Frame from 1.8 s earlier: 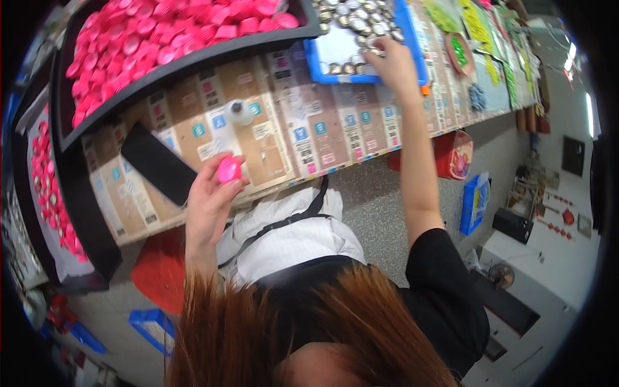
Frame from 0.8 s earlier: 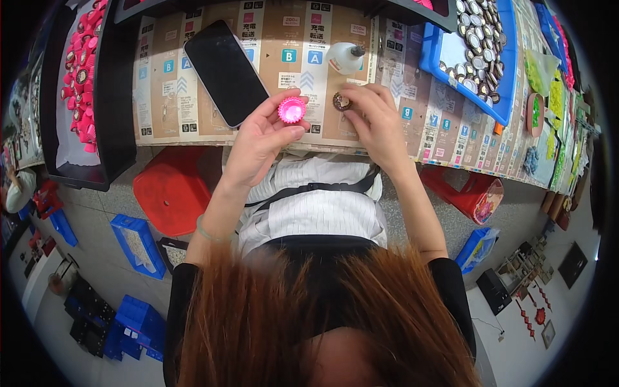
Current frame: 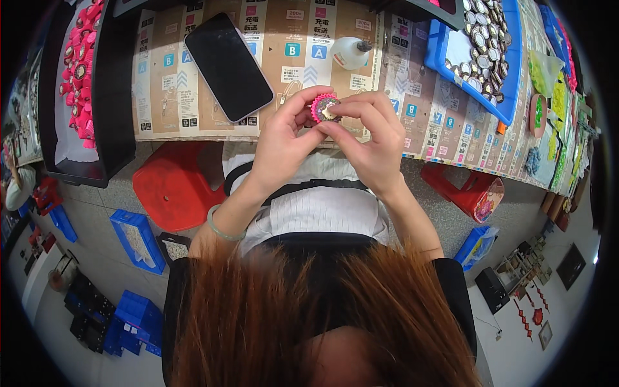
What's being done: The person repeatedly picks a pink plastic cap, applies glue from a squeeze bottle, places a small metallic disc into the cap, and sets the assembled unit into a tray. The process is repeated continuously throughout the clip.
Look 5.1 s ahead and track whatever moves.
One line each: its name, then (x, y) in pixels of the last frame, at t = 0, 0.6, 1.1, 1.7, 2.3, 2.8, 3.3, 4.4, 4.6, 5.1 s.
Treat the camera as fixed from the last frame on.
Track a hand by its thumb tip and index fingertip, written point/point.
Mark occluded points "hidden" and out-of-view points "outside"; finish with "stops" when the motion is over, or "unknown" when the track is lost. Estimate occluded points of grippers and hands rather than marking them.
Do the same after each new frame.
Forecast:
white glue squeeze bottle: (349, 52) (349, 52) (349, 52) (349, 52) (349, 52) (349, 52) (349, 52) (414, 85) (420, 86) (398, 125)
pink fluted plastic cap: (323, 106) (321, 103) (319, 106) (320, 106) (322, 109) (314, 110) (302, 107) hidden hidden hidden
pink fluted plastic cap: hidden hidden hidden hidden hidden hidden hidden outside (321, 35) (303, 85)
left hand: (327, 126)/(329, 91) (325, 122)/(329, 87) (324, 109)/(331, 89) (284, 83)/(327, 85) (328, 106)/(324, 71) (323, 127)/(284, 28) (295, 102)/(288, 63) outside (333, 61)/outside (322, 103)/(308, 63)
right hand: (328, 127)/(338, 113) (323, 131)/(327, 105) (327, 124)/(345, 81) (323, 126)/(349, 76) (331, 122)/(356, 74) (365, 84)/(354, 61) (335, 115)/(334, 77) (408, 85)/(403, 59) (420, 101)/(415, 70) (369, 153)/(419, 115)

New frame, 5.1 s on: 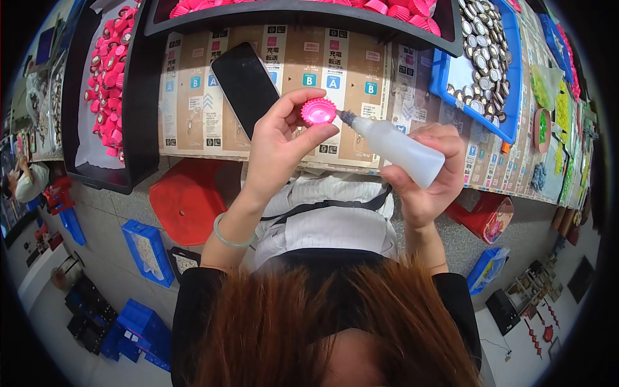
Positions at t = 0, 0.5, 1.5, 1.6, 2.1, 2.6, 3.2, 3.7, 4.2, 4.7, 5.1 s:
white glue squeeze bottle: (399, 149) (389, 147) (364, 87) (361, 91) stops
pink fluted plastic cap: (318, 113) (322, 115) (306, 111) (315, 119) (340, 129) (333, 129) (326, 130) (332, 132) (336, 133) stops
small decorated metallic disc: hidden hidden hidden hidden hidden (365, 122) (363, 119) (335, 134) stops
left hand: (335, 130)/(323, 94) (337, 135)/(326, 96) (315, 140)/(295, 89) (308, 141)/(313, 93) (336, 138)/(343, 112) (341, 145)/(334, 111) (333, 144)/(328, 112) (332, 148)/(332, 117) (335, 149)/(336, 117) (337, 140)/(343, 122) (338, 139)/(348, 124)
right hand: (374, 174)/(418, 139) (364, 169)/(404, 141) (354, 101)/(370, 77) (355, 102)/(373, 77) (478, 61)/(480, 56) (369, 124)/(373, 116) (364, 134)/(369, 121) (342, 148)/(345, 135) (336, 152)/(341, 135) (338, 157)/(341, 121) (339, 152)/(351, 116)

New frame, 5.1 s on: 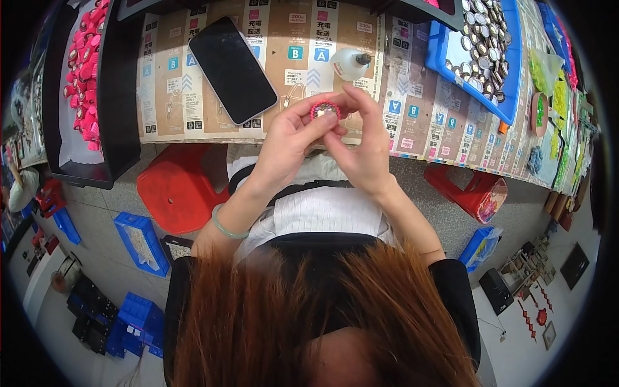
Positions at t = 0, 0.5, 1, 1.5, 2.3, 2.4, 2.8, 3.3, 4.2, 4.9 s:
white glue squeeze bottle: (350, 64) (350, 64) (350, 64) (363, 71) (394, 121) (387, 123) (380, 124) (410, 121) (358, 60) (358, 60)
pink fluted plastic cap: (325, 113) (334, 107) (67, 76) hidden hidden hidden hidden hidden hidden hidden
pink fluted plastic cap: hidden hidden hidden hidden (307, 92) (308, 93) (312, 96) (291, 86) (326, 109) (318, 119)
left hand: (329, 115)/(340, 99) (316, 93)/(340, 90) (72, 62)/(57, 62) outside (324, 109)/(309, 74) (324, 110)/(309, 77) (331, 113)/(312, 79) (306, 94)/(288, 70) (338, 128)/(329, 95) (313, 124)/(321, 109)
right hand: (330, 129)/(343, 89) (329, 123)/(357, 76) (362, 106)/(394, 75) (350, 83)/(362, 60) (372, 140)/(414, 110) (362, 147)/(405, 118) (352, 144)/(396, 120) (391, 137)/(428, 112) (462, 38)/(468, 34) (364, 101)/(369, 85)

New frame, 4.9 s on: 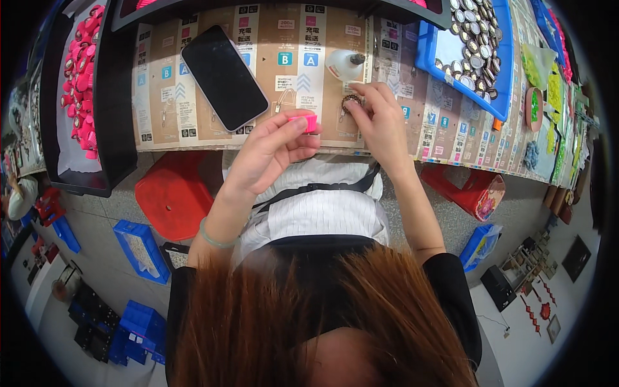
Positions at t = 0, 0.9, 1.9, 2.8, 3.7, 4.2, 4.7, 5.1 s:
pink fluted plastic cap: (308, 124) (313, 122) (316, 125) (318, 125) (325, 130) (321, 135) (331, 131) (333, 129)
small decorated metallic disc: (351, 104) (320, 125) (318, 127) (322, 129) (326, 131) (322, 135) (331, 131) (334, 134)
left hand: (303, 129)/(310, 114) (317, 141)/(317, 103) (318, 144)/(324, 105) (319, 136)/(319, 99) (323, 127)/(335, 110) (317, 122)/(332, 115) (299, 113)/(327, 110) (326, 139)/(331, 116)
right hand: (354, 104)/(358, 88) (327, 141)/(327, 126) (327, 143)/(325, 128) (328, 141)/(333, 119) (324, 146)/(329, 116) (321, 149)/(325, 119) (322, 152)/(336, 118) (324, 148)/(340, 117)

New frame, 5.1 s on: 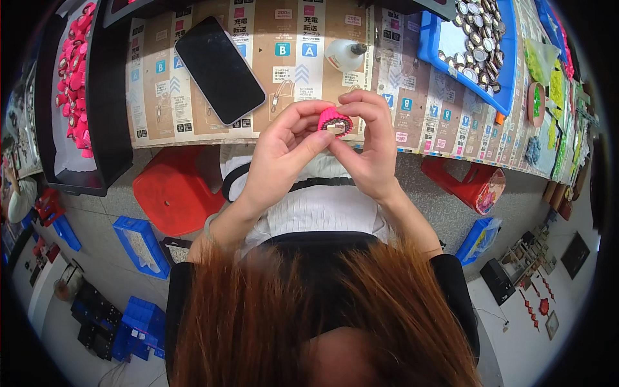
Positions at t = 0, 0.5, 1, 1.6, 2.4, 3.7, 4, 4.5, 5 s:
white glue squeeze bottle: (345, 54) (345, 54) (345, 54) (383, 70) (403, 99) (371, 127) (375, 129) (346, 48) (344, 47)
pink fluted plastic cap: (335, 122) (322, 130) (63, 58) hidden hidden hidden hidden hidden hidden
small decorated metallic disc: (336, 127) (322, 130) hidden hidden hidden hidden hidden hidden hidden
pink fluted plastic cap: hidden hidden hidden outside (296, 86) (296, 93) (288, 89) (263, 83) (267, 79)
left hand: (327, 132)/(333, 109) (318, 124)/(333, 116) (72, 42)/(55, 41) outside (317, 104)/(296, 61) (319, 110)/(300, 69) (302, 97)/(290, 72) (266, 88)/(263, 61) (277, 87)/(271, 60)
right hand: (324, 141)/(341, 109) (318, 145)/(325, 114) (362, 93)/(384, 61) (365, 74)/(373, 46) (393, 121)/(420, 86) (338, 153)/(386, 116) (347, 152)/(396, 113) (336, 64)/(352, 38) (451, 18)/(461, 16)

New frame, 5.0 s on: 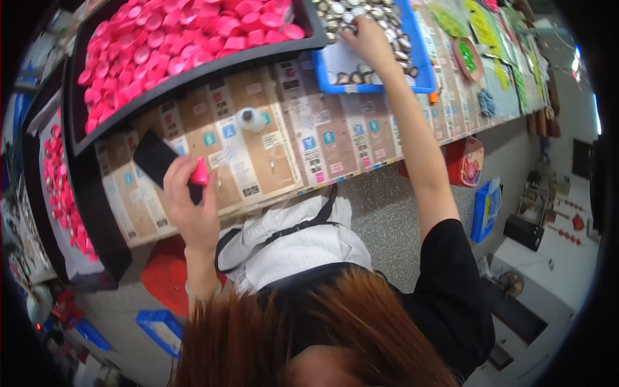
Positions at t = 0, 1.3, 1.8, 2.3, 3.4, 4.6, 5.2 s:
pink fluted plastic cap: (199, 172) (241, 184) (246, 182) (246, 182) (252, 181) (254, 202) (249, 191)
small decorated metallic disc: hidden (256, 174) (248, 184) (247, 182) (252, 181) hidden (249, 191)
left hand: (211, 174)/(195, 158) (213, 179)/(246, 166) (219, 179)/(246, 166) (221, 177)/(247, 164) (209, 174)/(258, 168) (266, 199)/(264, 188) (249, 194)/(255, 175)
right hand: (347, 31)/(356, 24) (266, 189)/(261, 165) (260, 195)/(255, 187) (259, 194)/(249, 187) (258, 197)/(267, 153) (252, 189)/(257, 187) (262, 165)/(258, 168)

